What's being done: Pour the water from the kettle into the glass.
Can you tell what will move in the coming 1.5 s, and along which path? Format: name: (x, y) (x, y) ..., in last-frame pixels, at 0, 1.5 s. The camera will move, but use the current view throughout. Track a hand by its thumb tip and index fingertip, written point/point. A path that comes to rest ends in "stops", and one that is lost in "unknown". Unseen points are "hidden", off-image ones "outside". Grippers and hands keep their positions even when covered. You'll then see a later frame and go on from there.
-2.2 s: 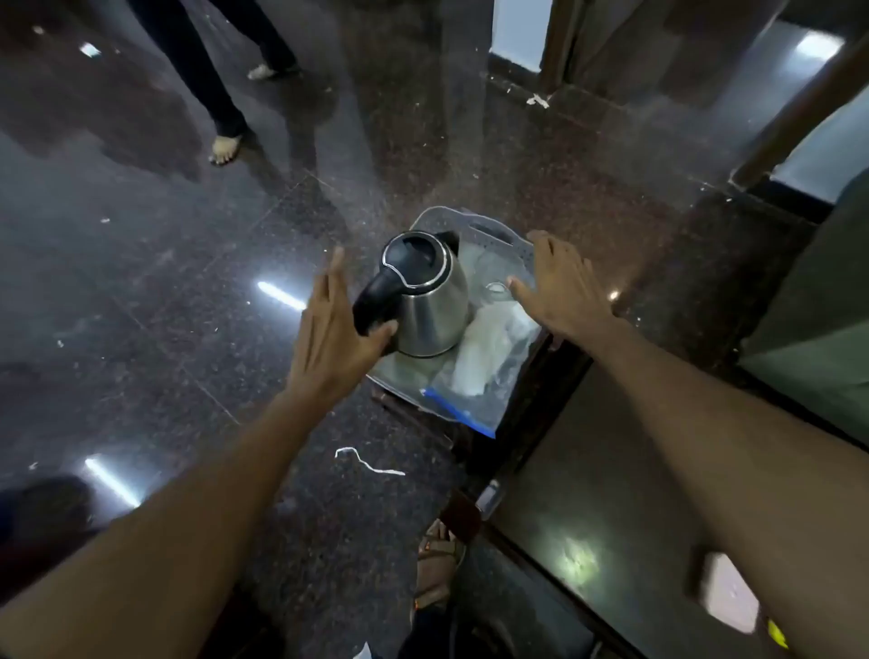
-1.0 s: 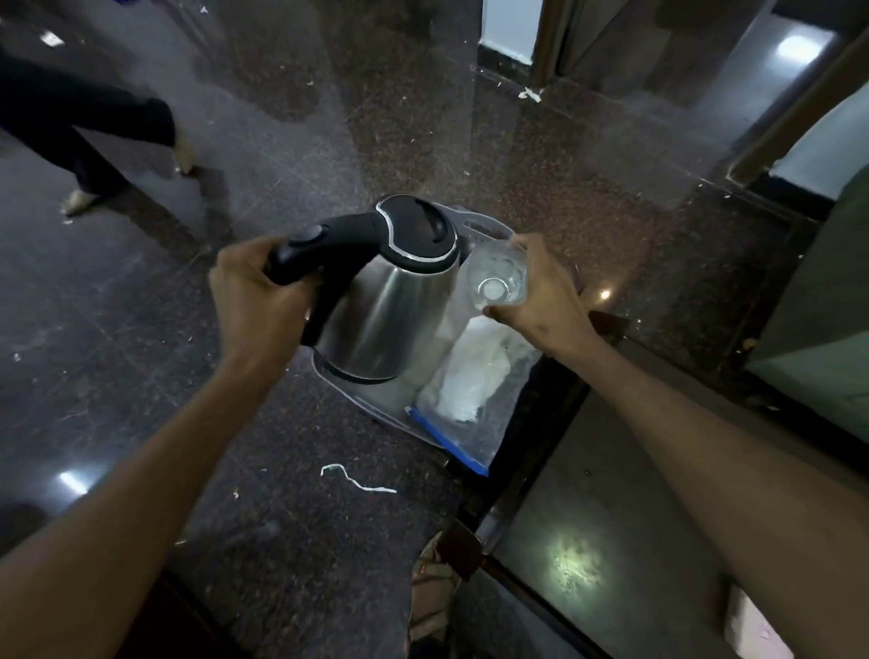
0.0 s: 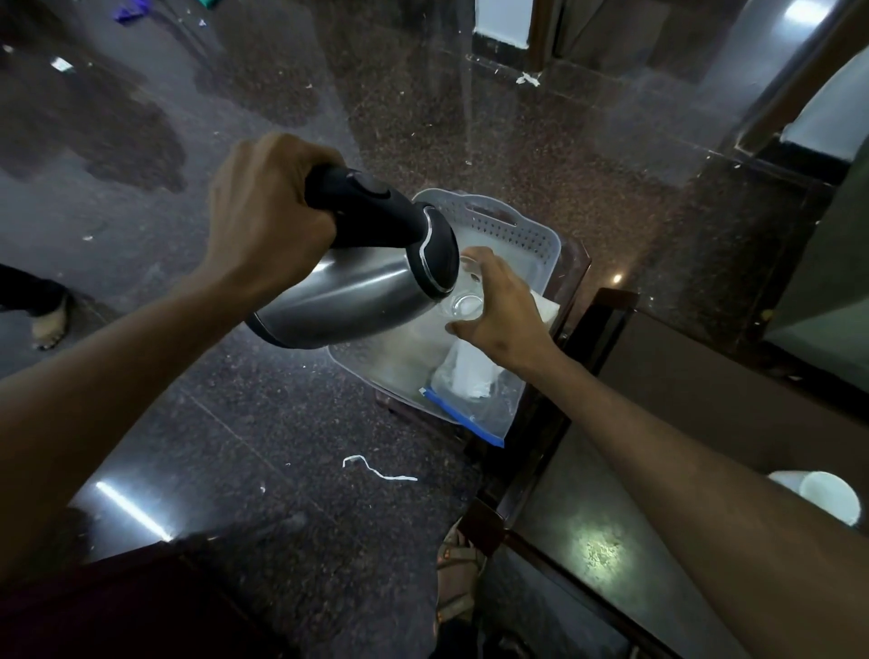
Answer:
steel electric kettle: (358, 272) (357, 246)
left hand: (315, 212)/(342, 198) (368, 147)/(372, 148)

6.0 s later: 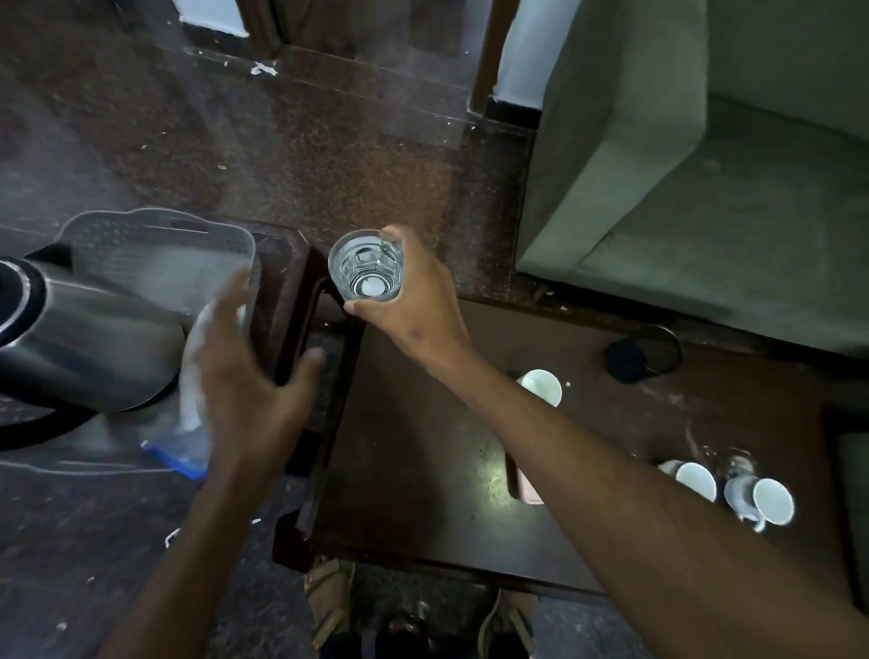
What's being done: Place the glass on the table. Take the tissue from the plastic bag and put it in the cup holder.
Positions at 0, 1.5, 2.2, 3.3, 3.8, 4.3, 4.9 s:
clear drinking glass: (367, 269) (579, 332) (576, 341) hidden (586, 338) stops
clear plastic bag with blue zip: (193, 401) (193, 401) (193, 401) (193, 401) (193, 401) (193, 401) (194, 378)
left hand: (323, 339)/(248, 269) (598, 358)/(588, 317) (584, 365)/(583, 323) (510, 318)/(488, 253) (266, 316)/(223, 253) (146, 422)/(132, 368) (182, 468)/(194, 416)
right hand: (344, 307)/(387, 236) (582, 354)/(612, 326) (577, 363)/(607, 334) (569, 302)/(595, 269) (350, 268)/(374, 221) (178, 338)/(185, 289) (214, 340)/(196, 305)

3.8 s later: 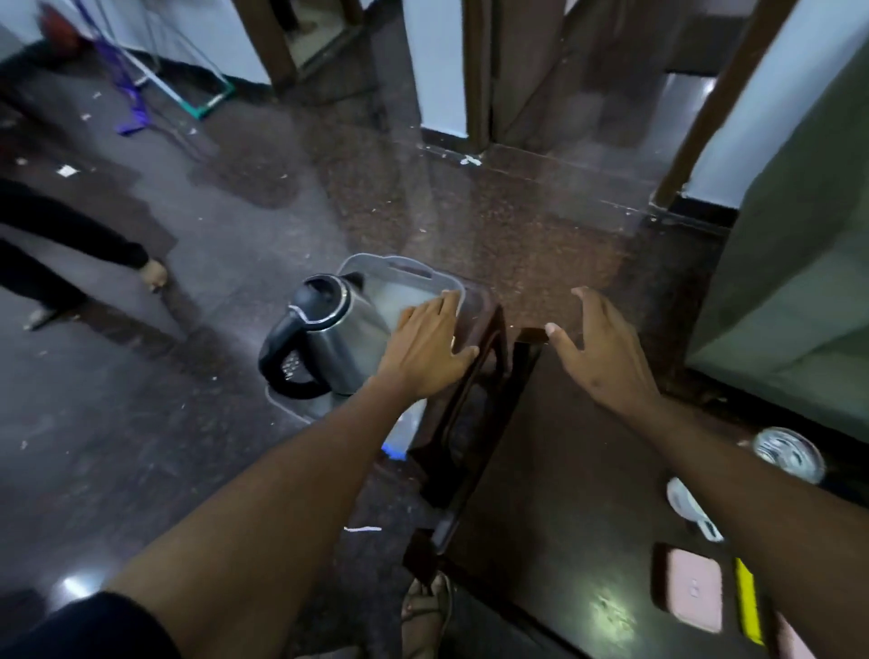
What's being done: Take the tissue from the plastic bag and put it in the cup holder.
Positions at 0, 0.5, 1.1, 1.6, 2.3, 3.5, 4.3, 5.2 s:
clear plastic bag with blue zip: (405, 428) (405, 428) (406, 383) (432, 309) (586, 393) (591, 455) (571, 451) (579, 451)
white tissue: (407, 376) (407, 376) (409, 372) (432, 299) hidden (585, 456) (564, 448) (571, 449)
left hand: (476, 349)/(455, 297) (373, 405)/(372, 365) (380, 449)/(394, 412) (427, 333)/(423, 345) (590, 370)/(586, 403) (589, 435)/(587, 427) (509, 428)/(517, 420) (517, 423)/(527, 418)
right hand: (552, 326)/(576, 292) (410, 351)/(420, 317) (427, 358)/(420, 331) (489, 287)/(502, 276) (591, 384)/(578, 385) (601, 473)/(613, 473) (581, 451)/(598, 445) (586, 458)/(591, 439)

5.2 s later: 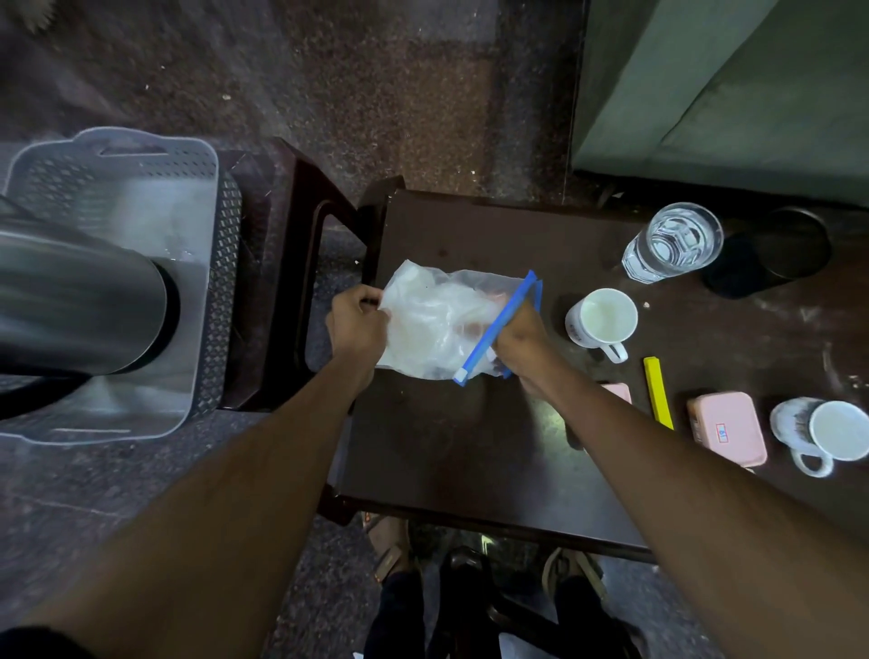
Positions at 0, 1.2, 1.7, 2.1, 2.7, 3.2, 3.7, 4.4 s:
white tissue: (451, 321) (749, 302) outside outside (819, 248) (797, 250) (805, 246) (809, 249)
left hand: (377, 315)/(387, 303) (360, 309)/(350, 291) (813, 199)/(839, 130) (809, 229)/(843, 202) (764, 230)/(796, 210) (763, 235)/(774, 238) (753, 237)/(768, 228) (772, 234)/(791, 217)
right hand: (464, 327)/(467, 301) (785, 307)/(782, 290) outside outside outside/(848, 222) (844, 232)/(836, 221) (859, 225)/(861, 208) (856, 247)/(847, 229)

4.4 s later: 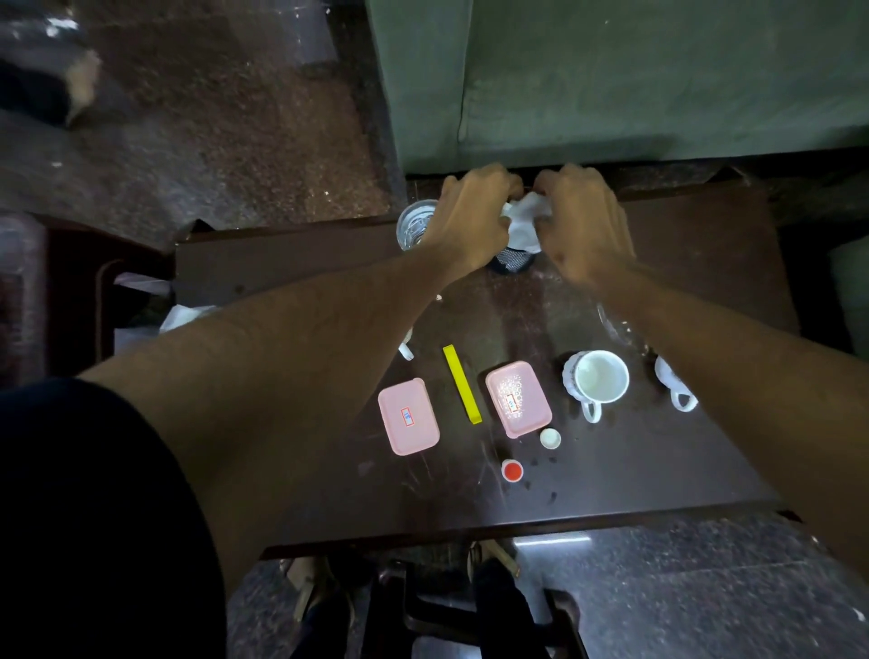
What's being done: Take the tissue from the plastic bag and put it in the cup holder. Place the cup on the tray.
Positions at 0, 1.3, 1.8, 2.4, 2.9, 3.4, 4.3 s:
white cup: (406, 342) (406, 342) (406, 342) (406, 342) (390, 315) (372, 324) outside
white cup: (596, 378) (596, 378) (596, 378) (596, 378) (590, 375) (601, 371) outside
left hand: (494, 214)/(508, 195) (219, 364)/(188, 321) (261, 403)/(227, 351) (433, 353)/(368, 283) (407, 347)/(378, 300) (375, 364)/(358, 308) outside
right hand: (555, 213)/(548, 198) (250, 374)/(271, 318) (292, 453)/(310, 396) (590, 412)/(628, 353) (579, 406)/(604, 345) (570, 395)/(621, 356) outside

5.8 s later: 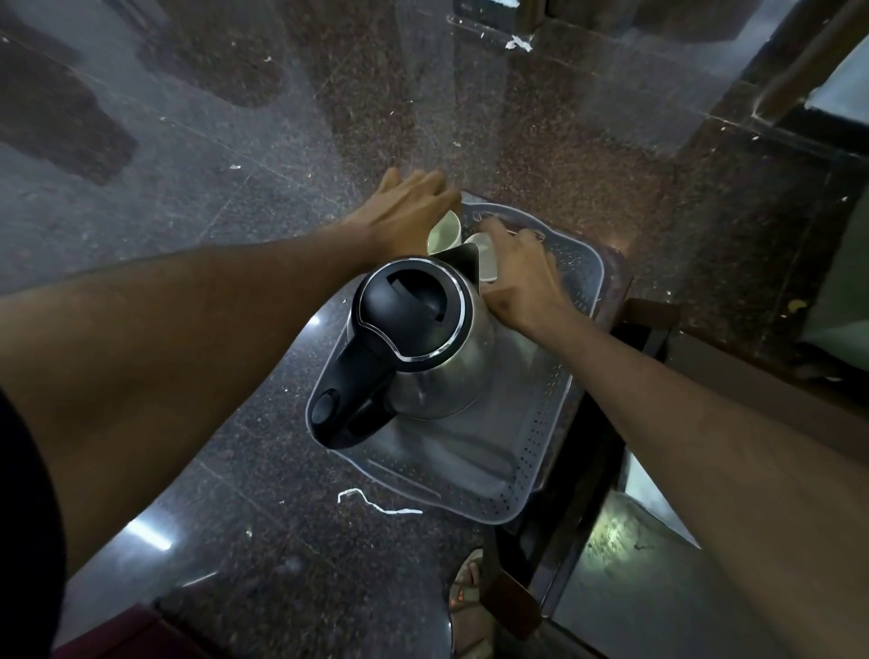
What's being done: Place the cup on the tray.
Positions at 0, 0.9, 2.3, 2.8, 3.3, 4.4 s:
white cup: (441, 234) (435, 244) (412, 246) stops
white cup: (481, 258) (484, 257) (462, 257) stops
left hand: (457, 257)/(448, 210) (427, 248)/(439, 203) unknown
right hand: (459, 281)/(476, 232) (471, 291)/(494, 218) (584, 465)/(609, 392) outside outside outside

